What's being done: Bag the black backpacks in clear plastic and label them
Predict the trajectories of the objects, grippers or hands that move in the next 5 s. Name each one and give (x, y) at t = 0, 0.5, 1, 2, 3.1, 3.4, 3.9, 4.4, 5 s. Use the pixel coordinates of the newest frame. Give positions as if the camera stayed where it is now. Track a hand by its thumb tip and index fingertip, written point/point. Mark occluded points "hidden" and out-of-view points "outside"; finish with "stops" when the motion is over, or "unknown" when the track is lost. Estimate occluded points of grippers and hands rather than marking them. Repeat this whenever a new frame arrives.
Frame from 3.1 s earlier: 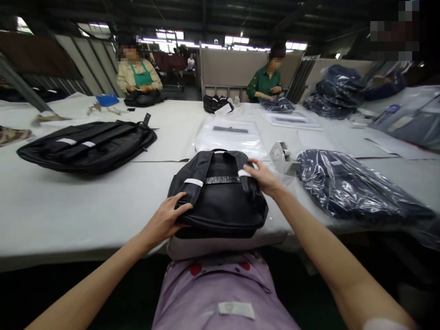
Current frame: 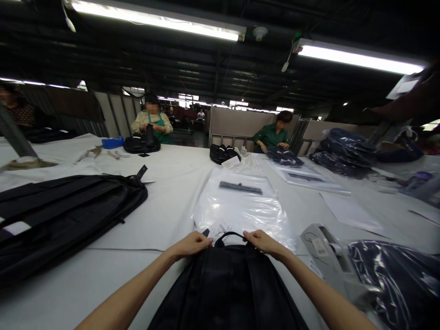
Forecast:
black backpack: (227, 291) (220, 287) (220, 287) (219, 307) (229, 291) (231, 297) (231, 309) (231, 314) (227, 316)
white paper hang tag: (212, 233) (207, 206) (234, 236) (252, 298) (234, 322) stops
left hand: (213, 239)/(211, 248) (197, 217)/(195, 218) (230, 278)/(236, 280) outside/(233, 296) (225, 240)/(218, 246) (229, 250)/(231, 246) (233, 281)/(234, 277) (229, 258)/(224, 254) (223, 253)/(215, 259)
right hand: (243, 233)/(246, 248) (225, 231)/(226, 223) (232, 244)/(228, 242) (252, 286)/(250, 294) (252, 255)/(250, 257) (260, 255)/(251, 246) (249, 275)/(250, 277) (251, 259)/(252, 259) (255, 273)/(252, 276)

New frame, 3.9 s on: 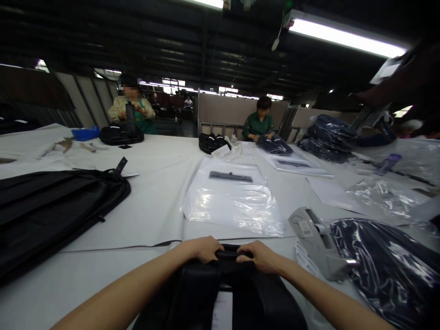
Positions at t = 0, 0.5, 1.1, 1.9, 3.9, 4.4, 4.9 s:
black backpack: (223, 293) (224, 299) (221, 299) (220, 288) (220, 269) stops
white paper hang tag: (223, 311) (223, 311) (223, 311) (221, 289) (223, 268) (222, 257) (224, 258)
left hand: (224, 270)/(225, 265) (219, 248)/(215, 244) (213, 243)/(206, 249) (201, 268)/(193, 243) unknown
right hand: (239, 262)/(241, 263) (241, 245)/(242, 245) (244, 263)/(241, 265) (218, 269)/(221, 268) unknown

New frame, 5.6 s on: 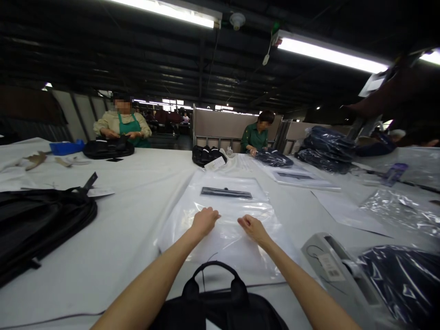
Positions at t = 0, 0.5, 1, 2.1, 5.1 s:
clear plastic bag: (225, 234) (225, 229) (226, 237) (222, 262) hidden
left hand: (220, 217)/(216, 220) (186, 214)/(184, 218) (166, 212)/(163, 211) outside unknown
right hand: (239, 219)/(241, 226) (275, 226)/(277, 232) (291, 221)/(294, 222) (287, 313)/outside unknown

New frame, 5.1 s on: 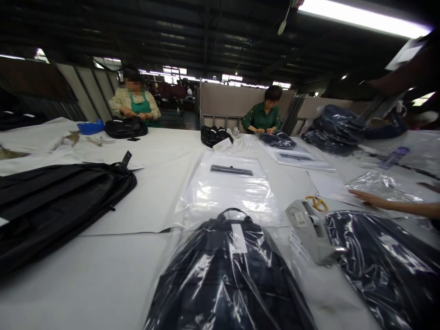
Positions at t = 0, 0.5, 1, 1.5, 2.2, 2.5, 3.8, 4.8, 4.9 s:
black backpack: hidden hidden (217, 279) (221, 274) (221, 274) (221, 280) (223, 299) stops
clear plastic bag: hidden hidden (217, 283) (222, 314) outside (224, 324) (226, 327) (222, 308) (221, 307)

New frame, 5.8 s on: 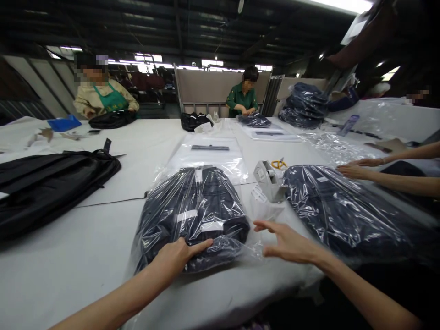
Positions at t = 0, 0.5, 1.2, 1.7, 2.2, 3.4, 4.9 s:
left hand: (179, 249)/(210, 238) (176, 251)/(207, 239) (173, 254)/(186, 227) (169, 257)/(178, 235) outside/(130, 311) (211, 265)/(216, 241) unknown
right hand: (255, 251)/(250, 229) (264, 218)/(267, 232) (187, 250)/(186, 238) (184, 265)/(183, 257) (187, 253)/(189, 259) (212, 204)/(203, 214) (284, 178)/(286, 186)

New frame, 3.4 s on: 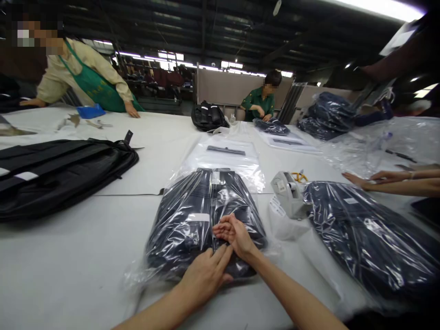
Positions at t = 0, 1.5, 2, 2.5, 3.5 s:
strip of clear tape: hidden (307, 195) (306, 201) (319, 223) (243, 237)
right hand: (235, 214)/(223, 223) (311, 194)/(311, 203) (312, 198)/(314, 205) (313, 217)/(317, 227) (244, 245)/(250, 242)

